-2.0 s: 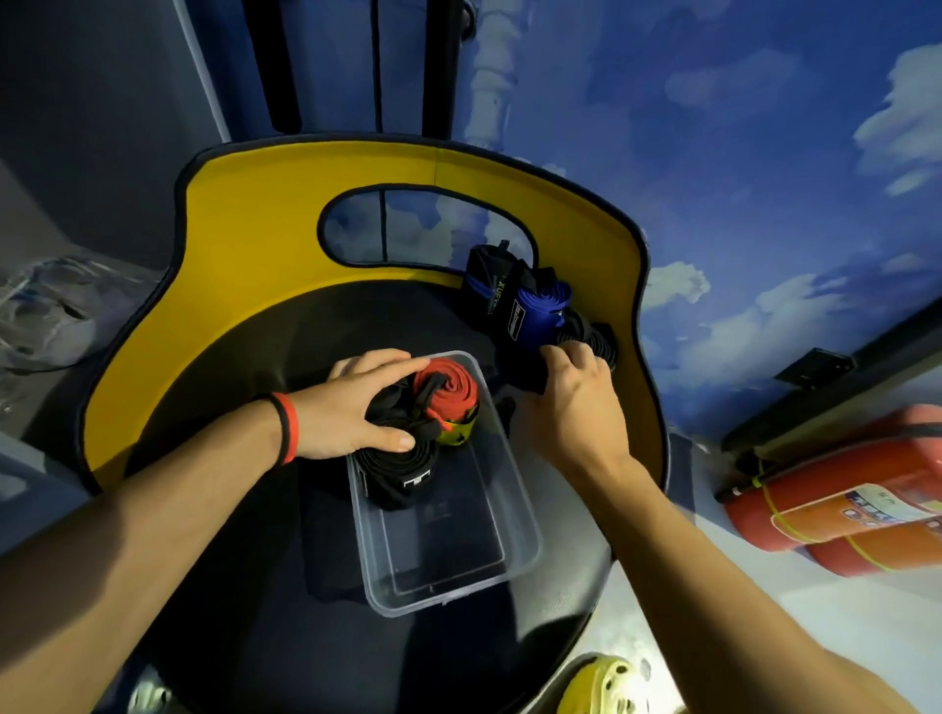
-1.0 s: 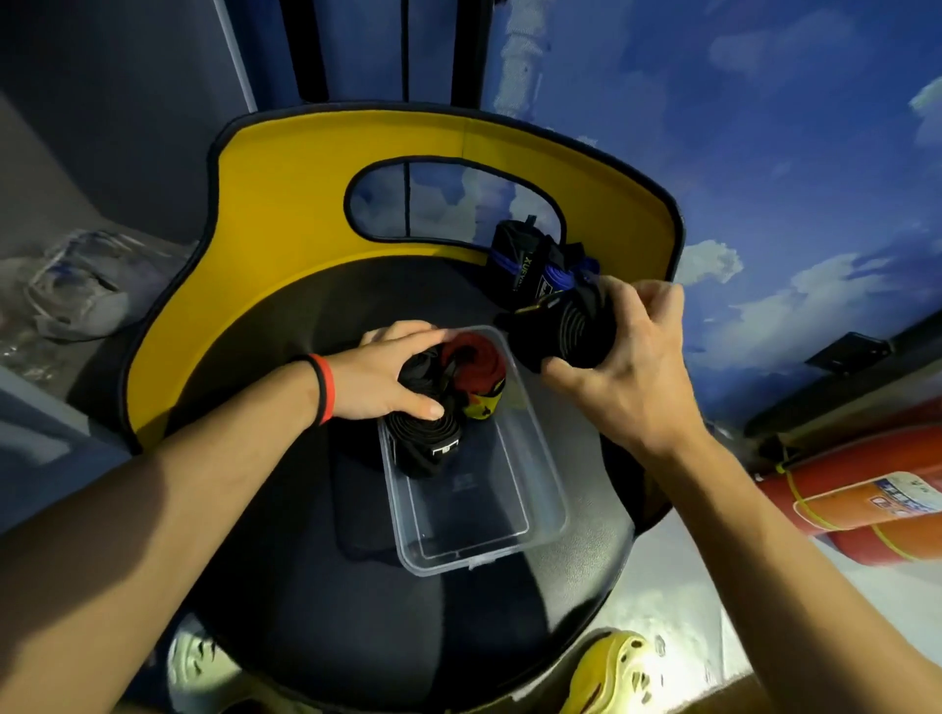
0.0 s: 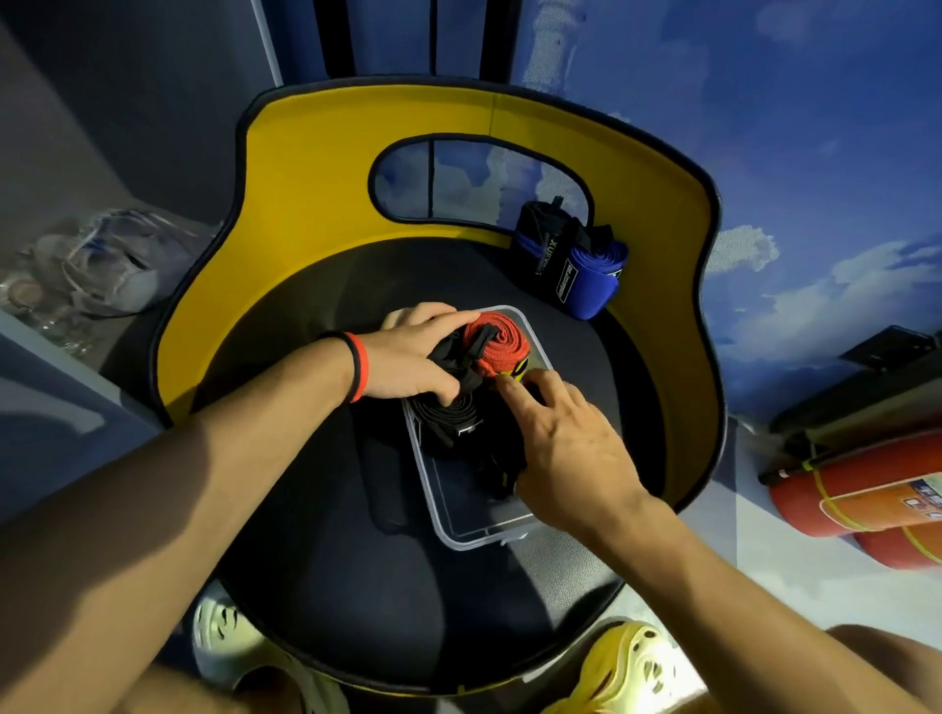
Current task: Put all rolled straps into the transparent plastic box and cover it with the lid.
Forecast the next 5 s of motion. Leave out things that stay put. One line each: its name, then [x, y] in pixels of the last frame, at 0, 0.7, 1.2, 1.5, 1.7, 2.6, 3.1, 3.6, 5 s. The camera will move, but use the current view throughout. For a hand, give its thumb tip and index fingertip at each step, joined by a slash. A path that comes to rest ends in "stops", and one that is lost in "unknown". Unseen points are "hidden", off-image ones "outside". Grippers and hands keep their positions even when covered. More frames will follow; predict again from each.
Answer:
transparent plastic box: [489, 434] [489, 434] [493, 421] [493, 419] [452, 401] stops
black rolled strap: [502, 434] [517, 417] [525, 394] [524, 395] [519, 395] [490, 467] [469, 471] [471, 478] [434, 451]
left hand: [463, 392]/[478, 311] [473, 384]/[482, 308] [497, 408]/[483, 297] [496, 383]/[502, 318] [493, 370]/[502, 318] [480, 359]/[503, 320] [475, 356]/[502, 319] [480, 356]/[481, 333] [465, 430]/[466, 411]
right hand: [517, 456]/[496, 370] [515, 438]/[492, 356] [532, 442]/[551, 359] [508, 459]/[531, 351] [505, 438]/[536, 362] [460, 469]/[533, 450] [435, 499]/[505, 470] [480, 525]/[483, 444] [561, 303]/[590, 275]

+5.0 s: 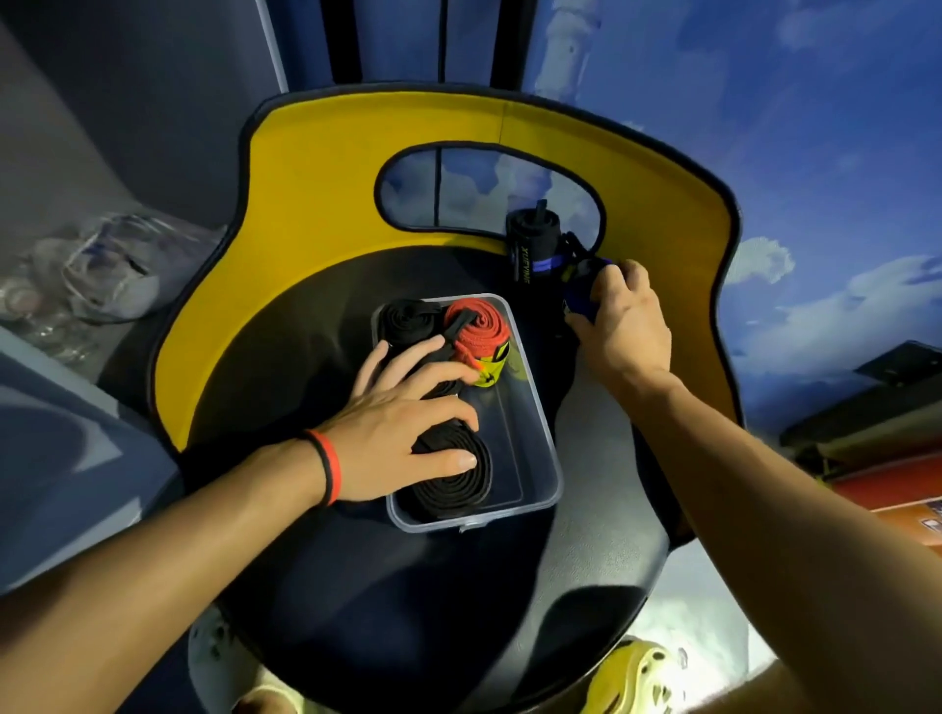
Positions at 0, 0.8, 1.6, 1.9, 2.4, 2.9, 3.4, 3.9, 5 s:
blue rolled strap: [589, 287] [508, 394] [488, 392] [482, 399] [482, 402] [484, 416] [494, 416] stops
left hand: [475, 453]/[475, 432] [473, 452]/[470, 391] [462, 456]/[463, 430] [468, 459]/[473, 433] [472, 466]/[470, 435] [472, 462]/[479, 429] [461, 458]/[477, 427] [463, 456]/[475, 422] [446, 317]/[437, 272]
right hand: [572, 317]/[602, 289] [502, 421]/[528, 341] [496, 410]/[463, 354] [486, 433]/[474, 365] [472, 434]/[470, 363] [505, 429]/[470, 352] [551, 329]/[552, 273] [523, 292]/[558, 240] [531, 253]/[576, 237]

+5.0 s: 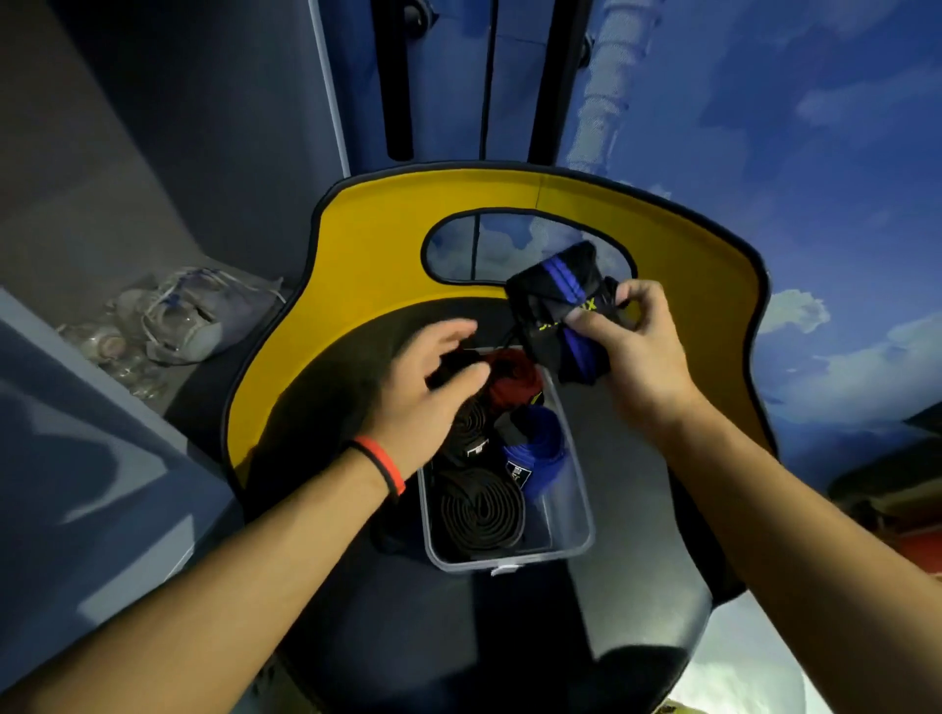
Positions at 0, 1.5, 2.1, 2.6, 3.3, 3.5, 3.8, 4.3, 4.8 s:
black rolled strap with blue stripes: [564, 314] [549, 450] [502, 436] [528, 400] [533, 406] [543, 410] [570, 437] [552, 491] [542, 511]
left hand: [491, 372]/[484, 330] [495, 430]/[526, 394] [490, 392]/[512, 381] [487, 410]/[510, 360] [515, 368]/[543, 352] [535, 399]/[536, 358] [532, 422]/[529, 390] [532, 529]/[501, 474] [516, 519]/[515, 470]
right hand: [570, 314]/[612, 299] [542, 413]/[533, 406] [514, 446]/[516, 389] [546, 400]/[532, 383] [554, 399]/[538, 391] [544, 411]/[574, 356] [562, 450]/[571, 395] [564, 490]/[565, 449] [547, 511]/[531, 474]

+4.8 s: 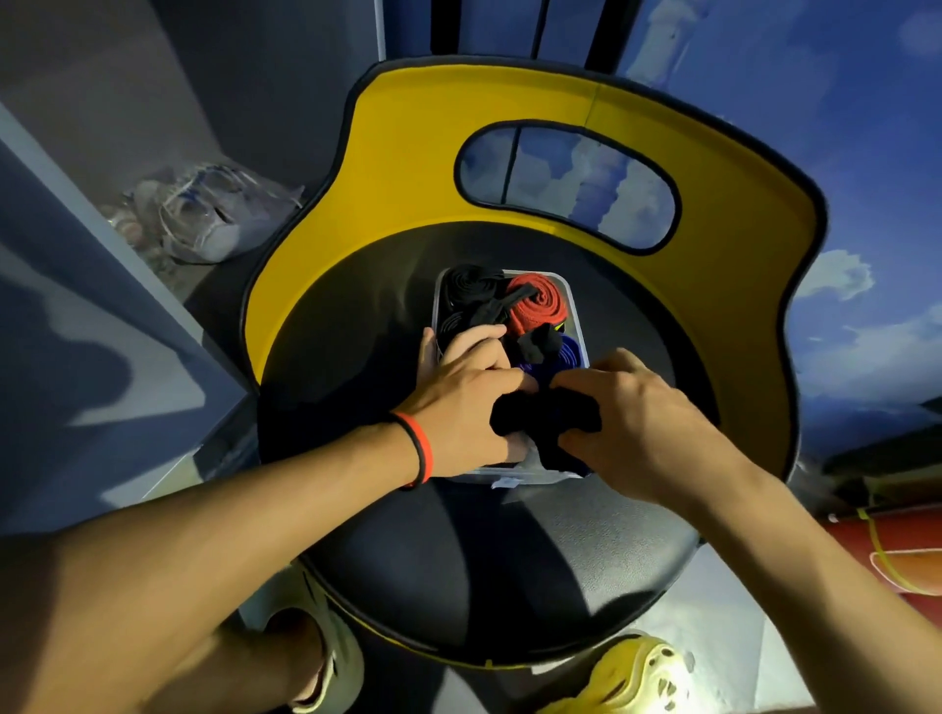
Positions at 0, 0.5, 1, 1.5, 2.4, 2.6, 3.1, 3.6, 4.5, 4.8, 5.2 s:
clear lid with blue rim: hidden hidden hidden hidden hidden hidden hidden hidden [382, 149] [539, 342] [513, 370]
black rolled strap with blue stripes: [556, 423] [535, 412] [546, 421] [543, 425] [553, 433] stops
left hand: [526, 434]/[530, 389] [526, 444]/[523, 387] [525, 448]/[523, 388] [522, 446]/[514, 406] [505, 333]/[493, 277] [459, 308]/[455, 256] unknown
right hand: [559, 427]/[548, 392] [517, 451]/[548, 385] [560, 432]/[570, 413] [558, 437]/[542, 428] [533, 342]/[541, 296] [519, 330]/[511, 315] outside unknown

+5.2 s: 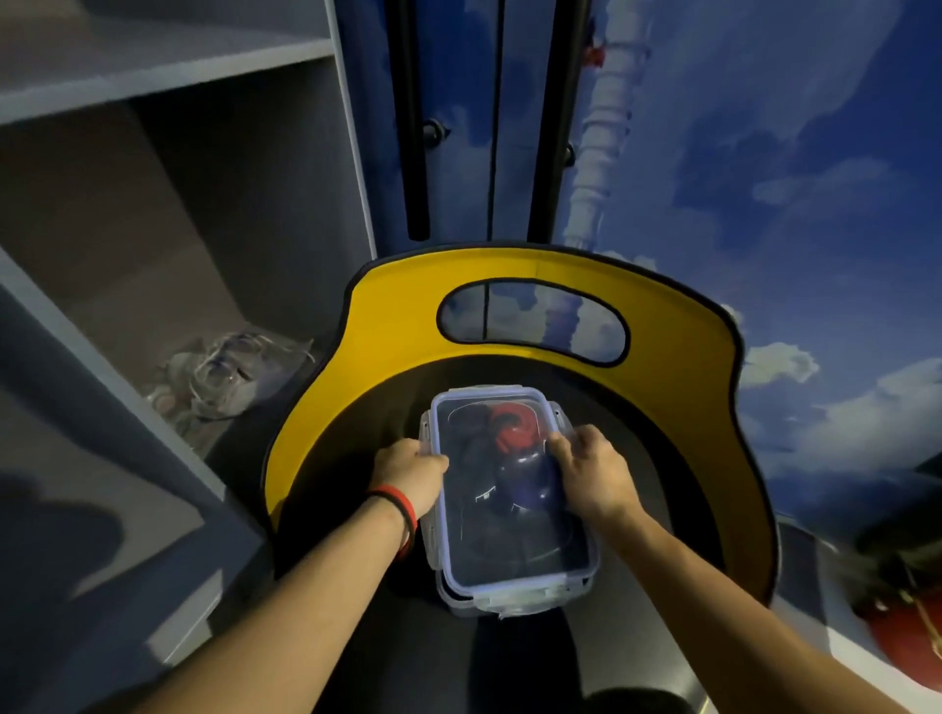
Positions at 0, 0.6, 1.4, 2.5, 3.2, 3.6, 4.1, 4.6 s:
transparent plastic box: [508, 515] [502, 504] [489, 539] [509, 511] stops
clear lid with blue rim: [506, 492] [502, 495] [494, 533] [508, 493] stops
left hand: [440, 456]/[446, 464] [430, 438]/[434, 455] [409, 476]/[346, 437] [467, 482]/[419, 468] [459, 486]/[434, 475] [452, 521]/[434, 470] [457, 529]/[433, 476] [427, 501]/[403, 452]
right hand: [553, 430]/[563, 447] [546, 443]/[525, 460] [484, 445]/[516, 446] [612, 456]/[600, 488] [594, 455]/[594, 469] [575, 509]/[595, 475] [528, 586]/[598, 466] [548, 531]/[595, 452]

